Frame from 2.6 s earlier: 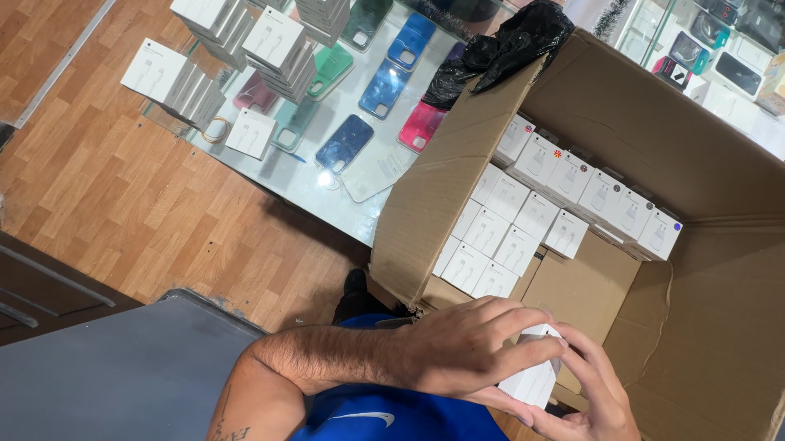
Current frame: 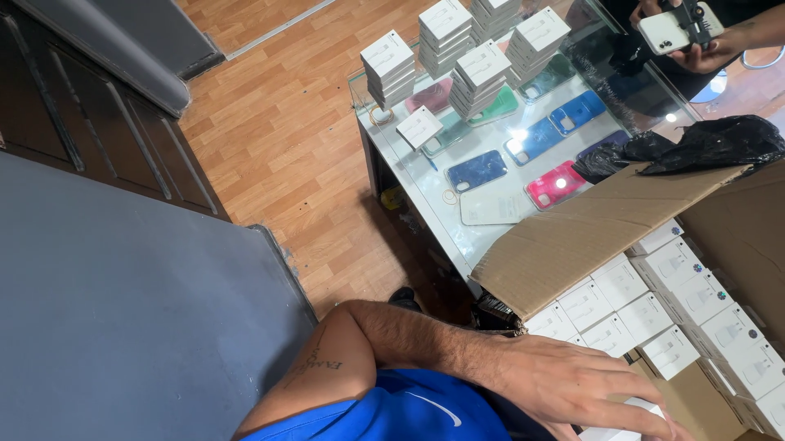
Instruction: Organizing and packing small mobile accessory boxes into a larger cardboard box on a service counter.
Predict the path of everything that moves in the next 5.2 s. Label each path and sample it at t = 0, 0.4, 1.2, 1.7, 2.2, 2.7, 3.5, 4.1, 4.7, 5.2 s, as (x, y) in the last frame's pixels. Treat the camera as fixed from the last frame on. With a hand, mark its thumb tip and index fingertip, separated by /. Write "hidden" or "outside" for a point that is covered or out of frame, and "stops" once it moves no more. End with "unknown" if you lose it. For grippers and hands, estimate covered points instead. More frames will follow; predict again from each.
white cable box: (626, 425) (622, 430) (618, 440) (621, 438) stops

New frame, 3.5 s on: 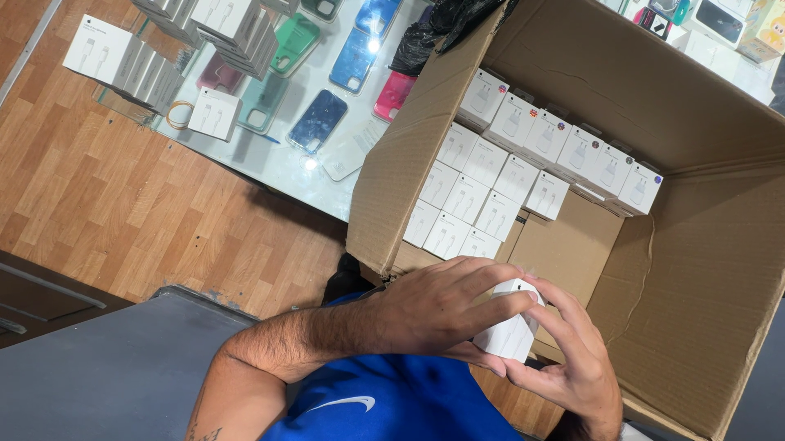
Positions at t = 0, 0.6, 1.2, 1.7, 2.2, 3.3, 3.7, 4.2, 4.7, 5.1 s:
white cable box: (509, 323) (508, 324) (507, 324) (507, 323) (508, 323) (576, 301) (541, 259) (529, 236) (525, 232) (527, 229)
left hand: (509, 377)/(528, 301) (505, 377)/(529, 299) (506, 377)/(529, 299) (510, 376)/(528, 299) (513, 374)/(530, 298) (520, 361)/(536, 294) (528, 350)/(517, 306) stops
right hand: (493, 359)/(526, 305) (492, 359)/(524, 304) (493, 360)/(524, 304) (494, 361)/(526, 305) (494, 360)/(526, 303) (569, 345)/(600, 266) (547, 289)/(544, 232) (534, 265)/(534, 216) (522, 257)/(532, 221) (525, 253)/(541, 215)

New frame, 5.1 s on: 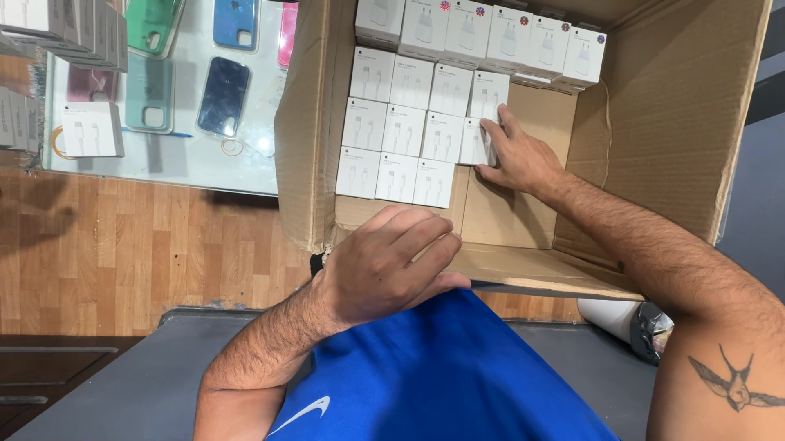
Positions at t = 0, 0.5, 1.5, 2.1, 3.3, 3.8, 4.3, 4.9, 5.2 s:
white cable box: (91, 130) (91, 130) (91, 130) (91, 130) (91, 130) (91, 130) (91, 130) (107, 131) (122, 128)
left hand: (475, 284)/(452, 245) (476, 287)/(454, 248) (477, 292)/(448, 260) (481, 298)/(449, 269) (589, 316)/(541, 282) (610, 337)/(557, 289) (352, 312)/(334, 290) (143, 147)/(98, 136) (163, 155)/(101, 140)
right hand: (479, 169)/(485, 123) (480, 172)/(487, 124) (532, 236)/(536, 140) (549, 225)/(574, 205) (569, 340)/(566, 337) (698, 315)/(694, 323) (563, 310)/(571, 296) (452, 281)/(458, 262) (451, 287)/(460, 266)

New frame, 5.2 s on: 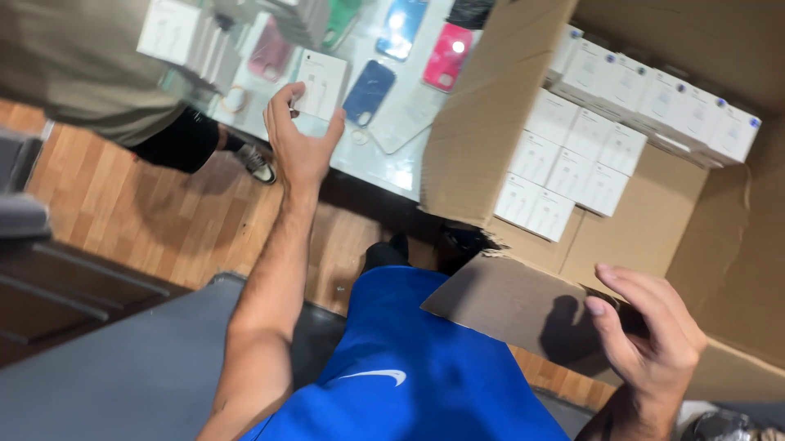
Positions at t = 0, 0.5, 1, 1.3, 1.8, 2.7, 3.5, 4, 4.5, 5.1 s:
white cable box: (319, 85) (586, 214) (625, 251) (685, 250) (630, 255) (632, 244) (634, 225) hidden hidden (635, 228)
left hand: (339, 115)/(304, 89) (582, 275)/(565, 210) (610, 299)/(642, 271) (597, 322)/(632, 255) (530, 300)/(510, 263) (553, 291)/(532, 263) (549, 285)/(544, 253) stops
right hand: (591, 296)/(607, 278) (583, 290)/(617, 256) (572, 297)/(650, 228) (620, 283)/(770, 215) (596, 290)/(671, 215) (603, 286)/(644, 203) (598, 267)/(629, 201) unknown

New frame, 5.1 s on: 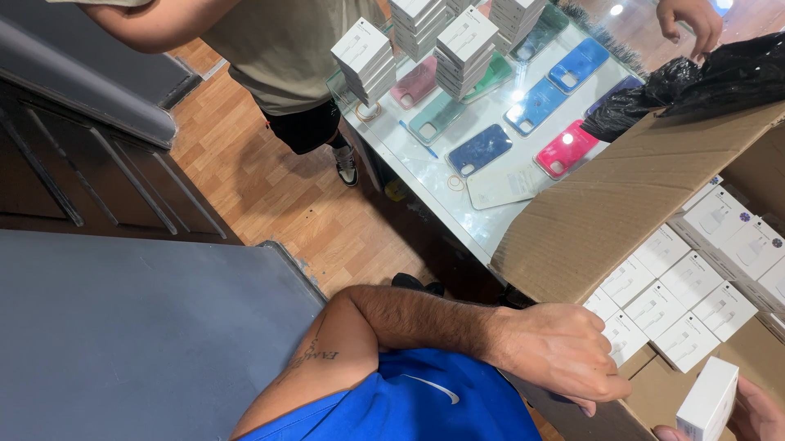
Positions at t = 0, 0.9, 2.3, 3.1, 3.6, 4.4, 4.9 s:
right hand: (647, 429)/(722, 371) (651, 429)/(733, 373) (655, 432)/(736, 376) (656, 439)/(741, 378) outside/(729, 374) stops

